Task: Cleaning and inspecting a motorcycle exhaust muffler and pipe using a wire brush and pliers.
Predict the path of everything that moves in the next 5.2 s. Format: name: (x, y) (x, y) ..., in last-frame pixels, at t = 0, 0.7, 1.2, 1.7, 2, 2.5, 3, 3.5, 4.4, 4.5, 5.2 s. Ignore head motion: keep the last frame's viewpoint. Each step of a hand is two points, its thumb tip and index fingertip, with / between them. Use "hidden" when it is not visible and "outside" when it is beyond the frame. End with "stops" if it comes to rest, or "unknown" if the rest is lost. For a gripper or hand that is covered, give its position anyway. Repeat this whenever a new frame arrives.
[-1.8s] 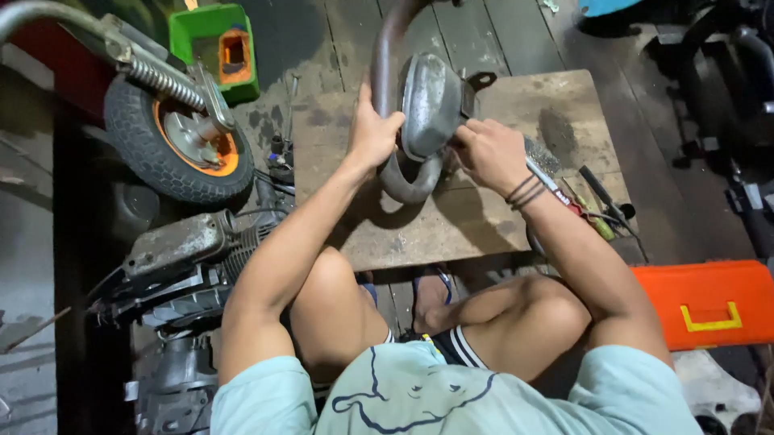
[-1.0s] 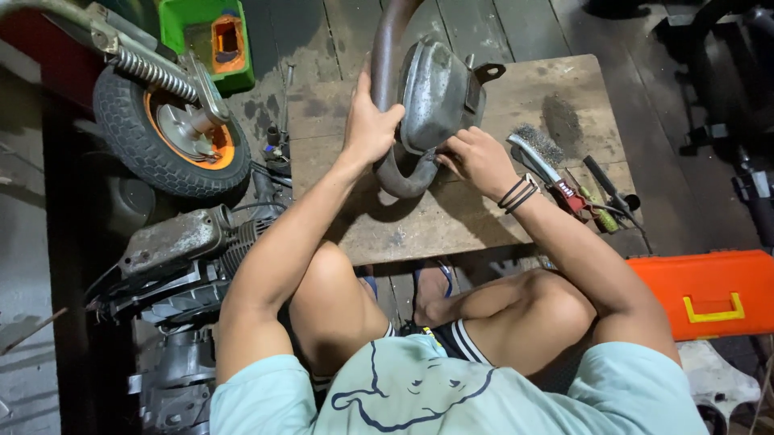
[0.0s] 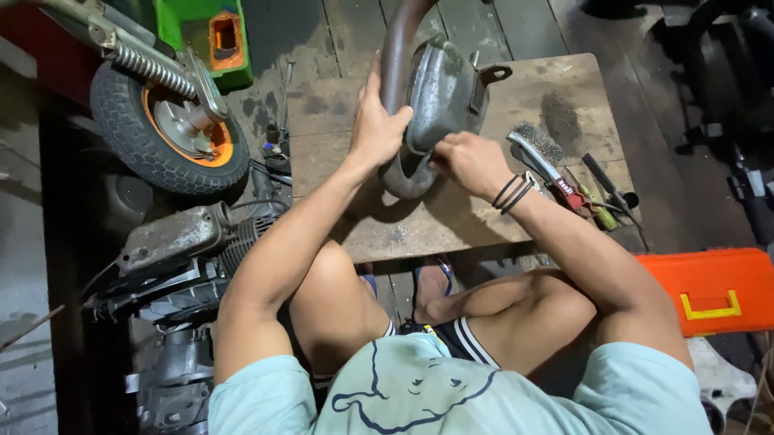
gray metal muffler with curved rusty exhaust pipe: (440, 99) (440, 99) (443, 100) (436, 102) (431, 97) (422, 102) (417, 97) stops
left hand: (404, 112)/(377, 54) (403, 110)/(376, 53) (402, 111)/(376, 54) (394, 111)/(372, 60) (398, 106)/(367, 64) (384, 107)/(357, 71) (379, 106)/(353, 64) (378, 101)/(353, 62) (373, 91)/(353, 65) (375, 91)/(355, 66) (377, 93)/(364, 75)
right hand: (437, 164)/(444, 155) (446, 150)/(448, 145) (440, 156)/(446, 153) (442, 156)/(445, 151) (446, 144)/(451, 150) (460, 131)/(460, 130) (446, 131)/(458, 126) (441, 135)/(453, 129) (432, 143)/(436, 136) (425, 144)/(425, 138) (429, 136)/(434, 131)

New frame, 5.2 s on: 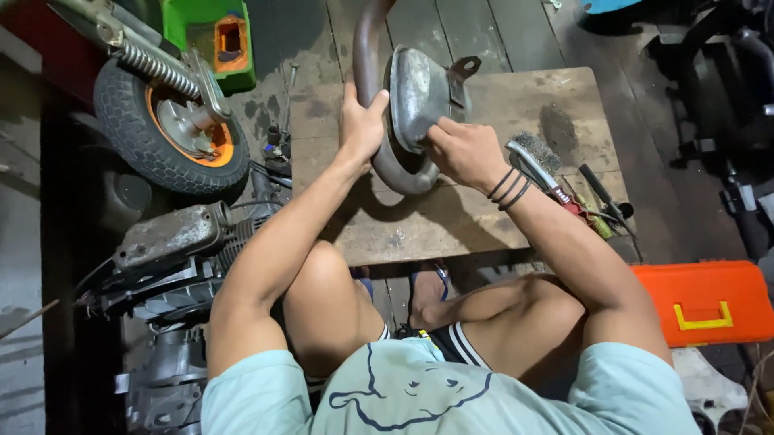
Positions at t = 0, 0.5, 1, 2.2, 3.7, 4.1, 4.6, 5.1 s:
left hand: (381, 97)/(369, 79) (382, 99)/(366, 76) (387, 98)/(361, 64) (391, 99)/(366, 65) (390, 102)/(363, 65) (390, 96)/(355, 70) (374, 92)/(342, 73) (363, 96)/(332, 84)
right hand: (432, 140)/(436, 136) (426, 149)/(431, 141) (429, 145)/(435, 138) (445, 147)/(453, 135) (472, 119)/(483, 120) (442, 150)/(455, 144) (451, 128)/(458, 124) (457, 134)/(465, 132)

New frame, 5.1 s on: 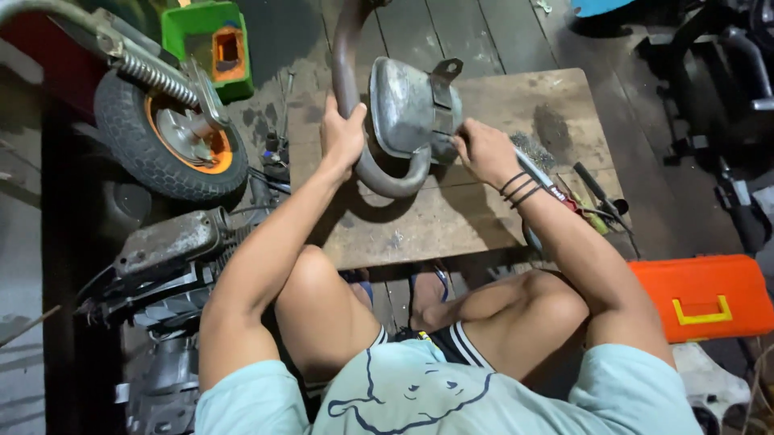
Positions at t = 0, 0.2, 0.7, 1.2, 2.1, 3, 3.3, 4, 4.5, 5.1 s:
gray metal muffler with curved rusty exhaust pipe: (404, 109) (403, 108) (403, 114) (402, 120) (391, 129) (393, 126) stops
left hand: (362, 103)/(331, 92) (356, 104)/(329, 95) (360, 117)/(327, 98) (355, 134)/(327, 111) (335, 155)/(315, 145) (333, 151)/(307, 128) (342, 139)/(324, 125) (387, 210)/(376, 183) (389, 207)/(378, 188) (389, 206)/(376, 190)
right hand: (455, 139)/(463, 137) (462, 148)/(467, 147) (447, 155)/(457, 153) (462, 145)/(470, 146) (446, 166)/(463, 171) (441, 172)/(457, 175) (442, 169)/(453, 171) (446, 128)/(458, 135) (433, 153)/(440, 146) (437, 160)/(436, 157)

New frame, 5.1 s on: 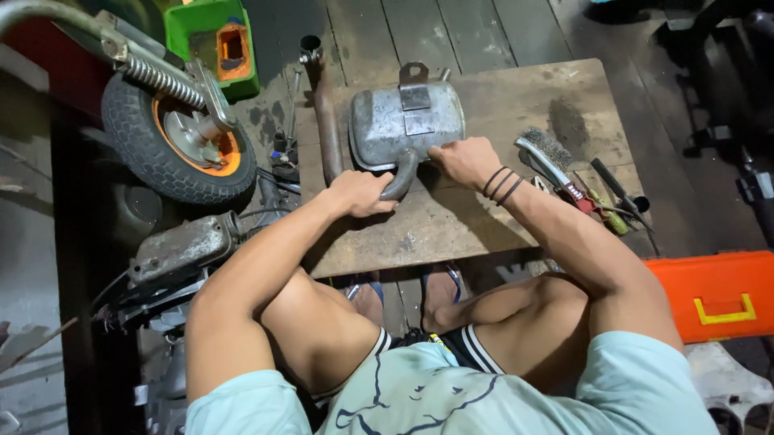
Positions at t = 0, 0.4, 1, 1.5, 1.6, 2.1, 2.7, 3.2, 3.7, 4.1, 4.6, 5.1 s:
right hand: (439, 158)/(438, 155) (434, 153)/(429, 144) (435, 155)/(426, 145) (430, 161)/(428, 152) (438, 158)/(431, 152) (430, 158)/(425, 148) (429, 158)/(430, 150) (434, 150)/(429, 142) (434, 167)/(437, 164) (430, 156)/(430, 146) (432, 156)/(435, 148) (429, 167)/(437, 161)

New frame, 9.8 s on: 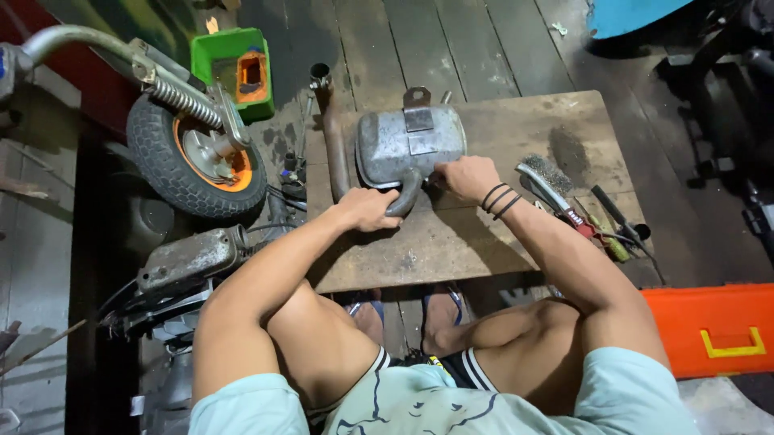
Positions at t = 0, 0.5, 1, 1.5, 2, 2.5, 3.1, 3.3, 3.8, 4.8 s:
right hand: (444, 183)/(447, 176) (440, 172)/(437, 172) (438, 176)/(438, 176) (434, 175)/(437, 173) (433, 173)/(441, 165) (438, 176)/(442, 168) (436, 176)/(440, 174) (435, 175)/(435, 170) (431, 171)/(436, 166) (442, 172)/(442, 176)

